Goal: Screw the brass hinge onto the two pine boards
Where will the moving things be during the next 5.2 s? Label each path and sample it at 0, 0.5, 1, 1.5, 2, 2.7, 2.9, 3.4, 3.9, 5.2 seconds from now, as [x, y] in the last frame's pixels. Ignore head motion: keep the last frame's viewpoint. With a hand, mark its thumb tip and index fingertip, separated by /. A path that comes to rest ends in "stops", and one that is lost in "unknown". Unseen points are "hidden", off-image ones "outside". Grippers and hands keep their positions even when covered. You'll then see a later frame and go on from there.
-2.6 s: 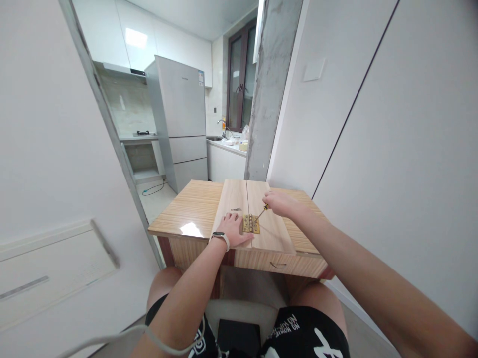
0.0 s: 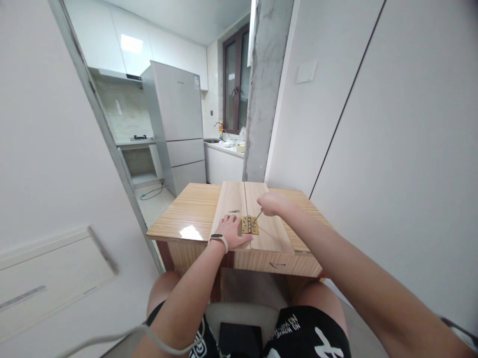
yellow-handled screwdriver: hidden [262, 212] [262, 211] [275, 210] [276, 216] [274, 214] [274, 215] [273, 216] [272, 215] [256, 208]
small screw: hidden hidden hidden hidden hidden [243, 209] [246, 217] [245, 220] stops
left hand: [253, 237]/[244, 221] [253, 237]/[243, 222] [253, 236]/[244, 222] [247, 226]/[242, 216] [240, 212]/[241, 211] [241, 212]/[244, 212] [244, 218]/[247, 218] [244, 221]/[249, 222] [246, 222]/[251, 222] [247, 224]/[250, 224]

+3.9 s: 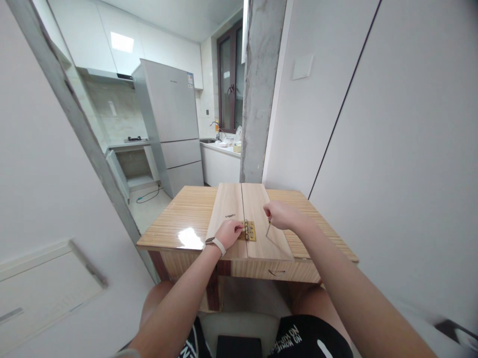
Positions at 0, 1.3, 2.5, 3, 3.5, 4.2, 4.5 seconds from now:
yellow-handled screwdriver: [269, 222] [251, 215] [244, 213] stops
left hand: [242, 229]/[247, 229] [243, 231]/[246, 231] [242, 231]/[243, 233] [244, 235]/[243, 229] [249, 246]/[242, 221] [248, 239]/[241, 223] [248, 239]/[241, 224]
right hand: [274, 219]/[269, 219] [253, 214]/[253, 215] [252, 212]/[243, 216] [244, 210]/[241, 209] stops

